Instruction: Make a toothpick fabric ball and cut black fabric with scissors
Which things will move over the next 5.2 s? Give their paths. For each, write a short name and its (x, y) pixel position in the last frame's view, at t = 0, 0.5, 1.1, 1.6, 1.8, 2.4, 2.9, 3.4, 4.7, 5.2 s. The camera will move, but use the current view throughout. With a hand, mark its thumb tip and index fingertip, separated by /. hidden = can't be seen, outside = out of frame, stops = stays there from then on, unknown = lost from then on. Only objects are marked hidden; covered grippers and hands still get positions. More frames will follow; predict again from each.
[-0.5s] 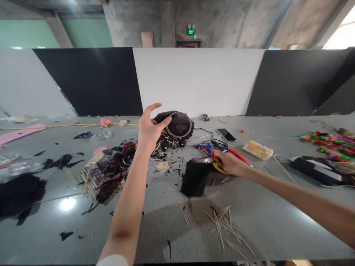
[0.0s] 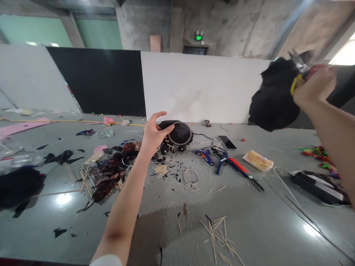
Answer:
yellow and red handled scissors: (221, 156) (229, 143) (207, 181) (212, 182) (218, 178) (213, 179) (211, 178) (214, 176) (209, 185) (208, 186)
ring with black fabric piece: (180, 133) (195, 157) (197, 190) (194, 186) (195, 180) (193, 182) (192, 182) (191, 180) (192, 193) (189, 193)
large black fabric sheet: (220, 168) (248, 152) stops
left hand: (173, 126)/(167, 113) (195, 150)/(193, 140) (195, 186)/(190, 175) (191, 182)/(188, 177) (194, 172)/(195, 171) (189, 171)/(194, 174) (191, 171)/(194, 170) (189, 169)/(192, 170) (196, 190)/(192, 192) (192, 187)/(185, 187)

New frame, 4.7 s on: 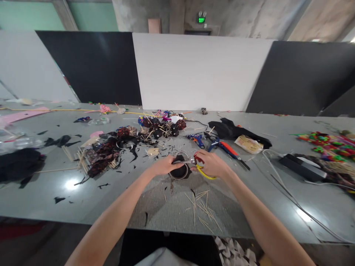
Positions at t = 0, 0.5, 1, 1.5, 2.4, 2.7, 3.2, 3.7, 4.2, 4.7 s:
yellow and red handled scissors: (197, 164) (197, 165) (197, 165) (195, 164) (200, 156) (197, 158) (191, 163) stops
ring with black fabric piece: (179, 169) (178, 170) (178, 170) (178, 169) (174, 155) (169, 147) stops
left hand: (183, 166)/(180, 168) (180, 165)/(174, 165) (183, 164)/(175, 168) (183, 163)/(178, 167) (173, 146)/(175, 150) (163, 141)/(168, 144) (164, 142)/(172, 141) (165, 143)/(171, 143) (165, 143)/(169, 144) (165, 143)/(168, 144)
right hand: (193, 167)/(196, 162) (192, 167)/(197, 164) (193, 164)/(199, 164) (192, 164)/(198, 164) (195, 155)/(200, 153) (192, 156)/(198, 159) (185, 161)/(192, 167) (183, 162)/(192, 169) stops

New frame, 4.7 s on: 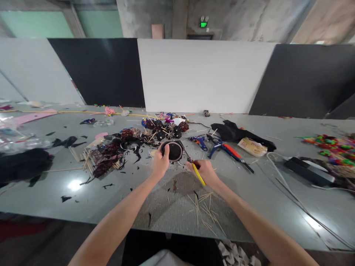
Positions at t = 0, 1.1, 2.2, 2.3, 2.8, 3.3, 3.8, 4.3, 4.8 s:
yellow and red handled scissors: (194, 166) (195, 165) (202, 155) (202, 155) (201, 155) (205, 159) stops
ring with black fabric piece: (174, 151) (176, 153) (184, 158) (185, 157) (183, 155) (184, 157) stops
left hand: (168, 144)/(171, 146) (171, 146)/(174, 147) (183, 153)/(185, 154) (183, 153)/(185, 153) (182, 153)/(181, 156) (182, 156)/(184, 154) (183, 159)/(185, 159) (183, 158)/(184, 159) (183, 158)/(178, 162)
right hand: (186, 163)/(197, 172) (186, 164)/(199, 171) (191, 157)/(198, 163) (192, 156)/(198, 162) (192, 157)/(197, 156) (201, 163)/(207, 157) (201, 163)/(206, 160) (201, 160)/(206, 158) (201, 159)/(207, 158)

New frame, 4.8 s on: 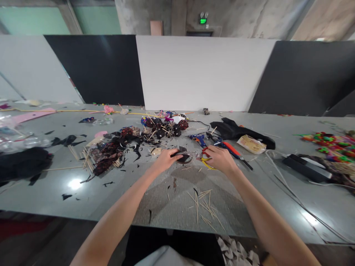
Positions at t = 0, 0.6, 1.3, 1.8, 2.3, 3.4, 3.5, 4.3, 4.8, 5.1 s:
yellow and red handled scissors: (203, 157) (202, 158) (202, 156) (219, 148) (207, 151) (203, 155) (203, 156) (201, 158) stops
left hand: (183, 156)/(178, 160) (184, 156)/(176, 161) (184, 157)/(184, 157) (183, 156)/(183, 157) (185, 154)/(184, 155) (181, 151)/(183, 155) (180, 152)/(185, 154) (181, 153)/(188, 152) (177, 150)/(187, 150) (176, 150)/(185, 150)
right hand: (201, 157)/(206, 156) (199, 158)/(203, 155) (199, 155)/(205, 157) (214, 148)/(228, 147) (199, 151)/(196, 151) (193, 158)/(193, 154) (192, 158)/(193, 155) (189, 160)/(191, 158) (189, 158)/(191, 155) (190, 156)/(193, 155)

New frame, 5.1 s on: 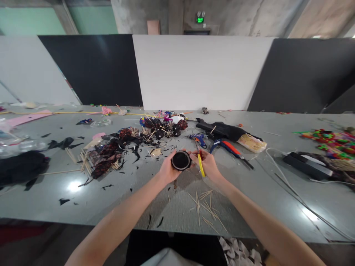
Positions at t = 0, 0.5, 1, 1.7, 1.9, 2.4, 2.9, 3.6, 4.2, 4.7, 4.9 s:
yellow and red handled scissors: (199, 157) (201, 165) (201, 175) (200, 172) (200, 172) (199, 173) (199, 173) (200, 172) (199, 171) (209, 152) (201, 155)
ring with black fabric piece: (181, 160) (174, 155) (174, 154) (179, 158) (180, 158) (179, 158) (177, 157) (176, 156) (175, 154) (176, 157) (181, 163)
left hand: (176, 150)/(185, 150) (168, 145)/(177, 145) (172, 150)/(178, 144) (176, 151)/(185, 147) (177, 153)/(185, 148) (178, 154)/(184, 147) (177, 154)/(183, 147) (175, 152)/(180, 145) (169, 145)/(179, 143) (169, 145)/(183, 147) (176, 150)/(189, 154)
right hand: (190, 156)/(193, 155) (201, 166)/(198, 174) (199, 177)/(202, 189) (198, 177)/(202, 187) (196, 177)/(202, 186) (196, 178)/(203, 182) (195, 180)/(204, 182) (200, 175)/(205, 183) (200, 174)/(202, 182) (197, 155)/(198, 154) (192, 156)/(194, 155)

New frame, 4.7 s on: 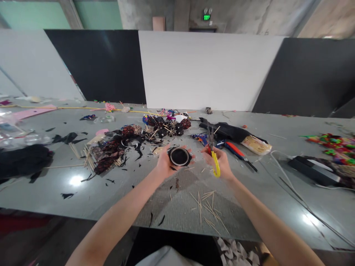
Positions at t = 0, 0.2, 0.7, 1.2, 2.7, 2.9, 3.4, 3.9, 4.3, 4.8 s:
yellow and red handled scissors: (213, 153) (204, 156) (201, 159) (203, 157) (207, 164) stops
ring with black fabric piece: (179, 157) (184, 163) (186, 166) (189, 162) (187, 163) (187, 163) (185, 164) (186, 164) (186, 165) (184, 167)
left hand: (172, 144)/(186, 146) (179, 149)/(192, 154) (183, 153)/(194, 156) unknown
right hand: (201, 155)/(201, 154) (196, 156)/(197, 155) (192, 163)/(193, 162) (195, 157)/(197, 161) (201, 170)/(211, 167) (202, 170)/(212, 168) (202, 170)/(213, 168) (202, 169)/(213, 167) (203, 167)/(213, 167) (202, 168)/(208, 164)

